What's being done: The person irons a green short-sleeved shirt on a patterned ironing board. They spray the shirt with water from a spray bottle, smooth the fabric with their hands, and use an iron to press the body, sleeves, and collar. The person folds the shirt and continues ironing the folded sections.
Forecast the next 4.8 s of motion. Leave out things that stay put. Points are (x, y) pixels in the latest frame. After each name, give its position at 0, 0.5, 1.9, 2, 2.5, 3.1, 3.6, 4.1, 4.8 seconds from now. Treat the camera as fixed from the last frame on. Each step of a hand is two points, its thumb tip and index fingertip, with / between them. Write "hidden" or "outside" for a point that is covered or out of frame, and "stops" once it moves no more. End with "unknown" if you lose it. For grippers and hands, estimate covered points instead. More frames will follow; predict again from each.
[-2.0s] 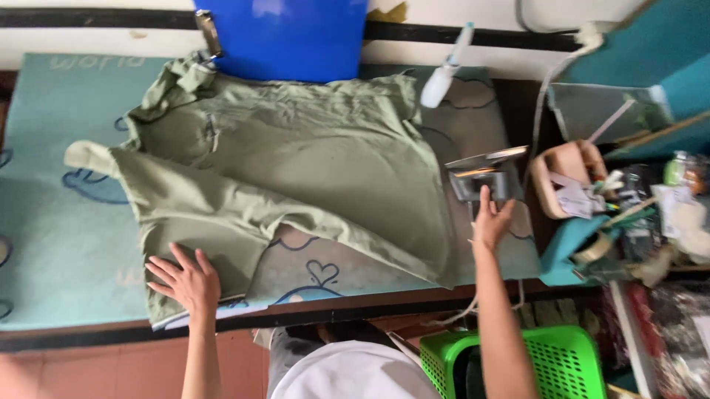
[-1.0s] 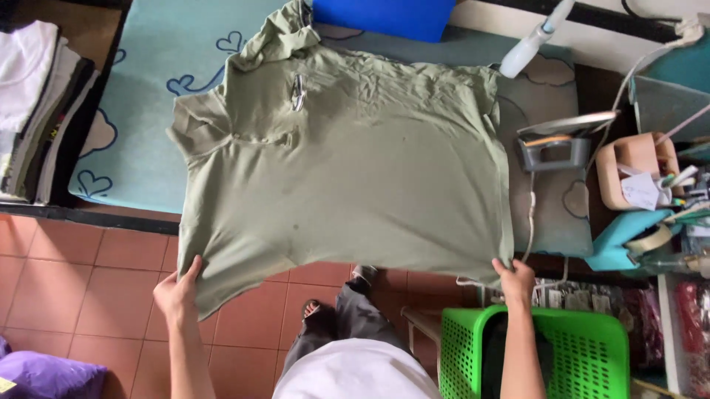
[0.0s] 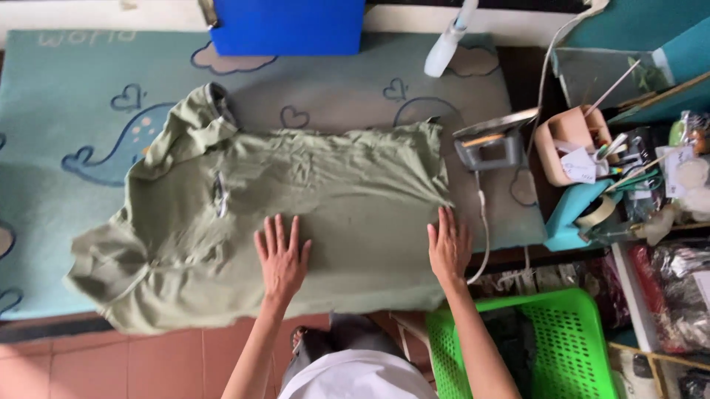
gray corded clothes iron: (491, 144) (491, 144) (491, 144) (491, 144) (440, 110) (286, 135) (347, 138) (384, 172) (421, 146)
left hand: (308, 242)/(296, 219) (295, 185)/(296, 165) (330, 168)/(321, 143) (336, 184)/(326, 155) (296, 216)/(275, 194) (261, 221)/(234, 202) (304, 196)/(292, 173) (321, 189)/(304, 163) (336, 156)/(324, 129)
right hand: (429, 228)/(438, 212) (422, 144)/(427, 139) (447, 173)/(457, 166) (457, 173)/(482, 174) (436, 130)/(457, 132) (271, 133)/(296, 132) (335, 130)/(358, 136) (380, 169)/(399, 177) (414, 131)/(433, 145)

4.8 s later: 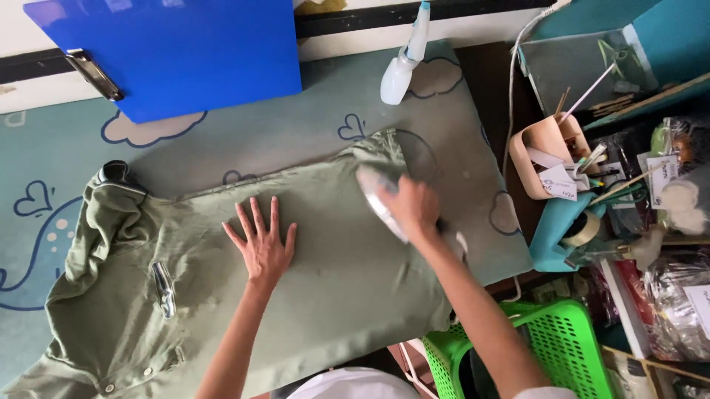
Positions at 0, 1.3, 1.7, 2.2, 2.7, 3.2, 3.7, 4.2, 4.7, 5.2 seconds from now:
gray corded clothes iron: (388, 204) (366, 194) (292, 207) (262, 239) (199, 269) (167, 261) (177, 225) (113, 305) (77, 321) (31, 333)
left hand: (295, 226)/(276, 199) (324, 293)/(300, 268) (305, 301)/(273, 284) (275, 321)/(243, 306) (105, 299)/(52, 295) (66, 273)/(70, 287) (58, 280)/(59, 293) (57, 353)/(46, 353) (37, 374)/(43, 382) (18, 374)/(18, 396)
right hand: (378, 189)/(402, 196) (351, 183)/(378, 182) (280, 207)/(303, 194) (239, 238)/(268, 223) (178, 264)/(213, 246) (151, 262)/(187, 247) (160, 222)/(192, 208) (96, 316)/(136, 296) (54, 335)/(92, 316) (9, 346)/(47, 324)

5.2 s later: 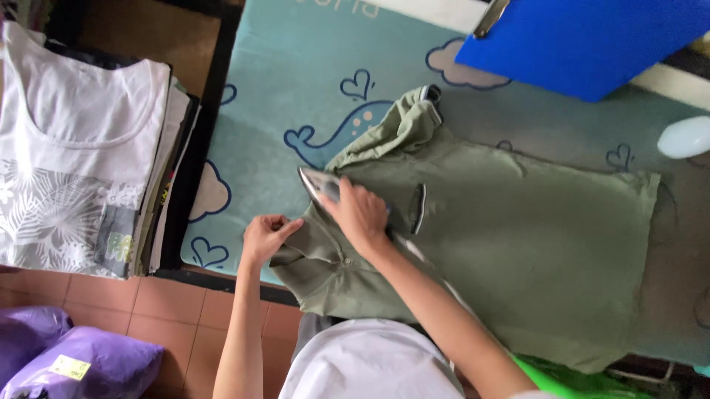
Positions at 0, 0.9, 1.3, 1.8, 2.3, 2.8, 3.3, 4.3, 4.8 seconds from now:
gray corded clothes iron: (336, 197) (408, 247) (369, 229) (399, 217) (412, 171) (456, 235) (455, 217) (525, 192) (530, 261)
left hand: (300, 221)/(288, 237) (297, 225)/(284, 238) (296, 223)/(285, 238) (293, 228)/(283, 224) (364, 223)/(344, 195) (365, 223)/(345, 194) (403, 231)/(399, 199) (425, 248)/(428, 216) (450, 266)/(464, 238)
right hand: (320, 198)/(340, 195) (392, 259)/(406, 245) (348, 236)/(369, 229) (380, 212)/(406, 209) (400, 169)/(422, 166) (452, 226)/(468, 232) (451, 205)/(469, 219) (522, 174)/(537, 185) (538, 244)/(545, 261)

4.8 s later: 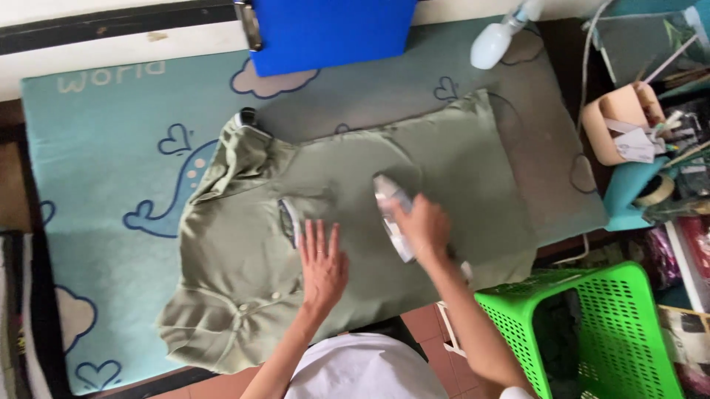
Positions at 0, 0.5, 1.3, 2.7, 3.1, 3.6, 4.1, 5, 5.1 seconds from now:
green short-sleeved polo shirt: (349, 227) (349, 227) (349, 227) (342, 222) (336, 217) (337, 216) (337, 219) stops
gray corded clothes iron: (399, 217) (440, 187) (363, 132) (356, 76) stops
left hand: (343, 256)/(338, 226) (391, 245)/(374, 218) (305, 235)/(284, 217) (233, 129)/(239, 121) (190, 125)/(186, 112) (199, 136)/(181, 111) (195, 184)/(192, 184) (202, 175)/(196, 164) (234, 161)/(226, 147)
right hand: (396, 199)/(415, 209) (433, 178)/(449, 184) (352, 122)/(375, 117) (235, 110)/(234, 105) (241, 114)/(252, 105) (270, 115)/(274, 104) (291, 134)/(292, 133) (210, 146)/(194, 126) (240, 131)/(228, 116)

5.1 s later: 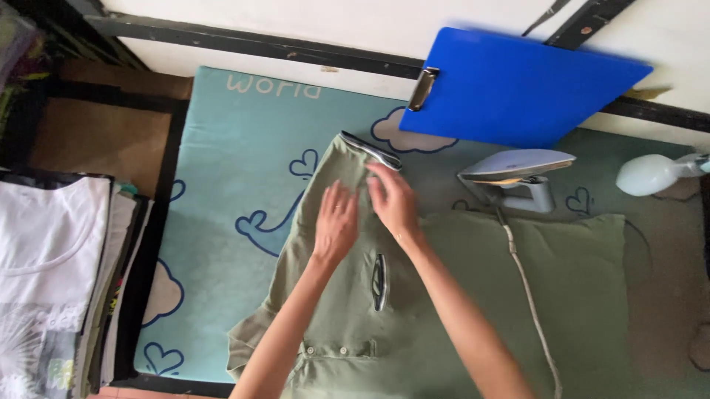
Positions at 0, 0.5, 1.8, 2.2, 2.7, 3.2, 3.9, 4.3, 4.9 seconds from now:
gray corded clothes iron: (516, 177) (516, 177) (412, 173) (365, 186) (345, 190) (323, 220) (363, 191) (345, 211) (387, 157)
left hand: (353, 206)/(352, 190) (394, 186)/(381, 156) (296, 233)/(284, 231) (289, 240)/(282, 243) (286, 240)/(281, 245) stops
right hand: (373, 183)/(370, 167) (413, 199)/(418, 202) (407, 172)/(434, 165) (347, 174)/(370, 170) (327, 182)/(348, 175) (312, 223)/(329, 207) (346, 183)/(370, 175) (330, 214)/(348, 199) (361, 161)/(383, 158)

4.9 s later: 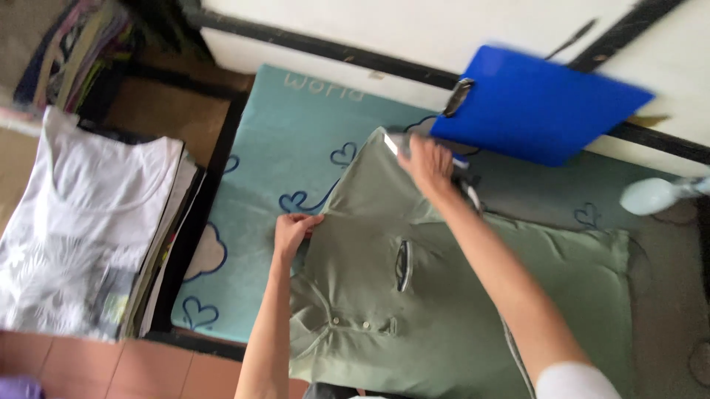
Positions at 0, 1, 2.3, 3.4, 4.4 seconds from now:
green short-sleeved polo shirt: (453, 297) (459, 309) (462, 323) outside (461, 230)
gray corded clothes iron: (422, 155) (655, 355) outside stops
left hand: (321, 219)/(315, 224) (478, 342)/(474, 313) (297, 373)/(276, 362) outside (333, 179)/(321, 172)
right hand: (397, 157)/(416, 157) (659, 331)/(674, 346) outside outside (609, 234)/(626, 232)

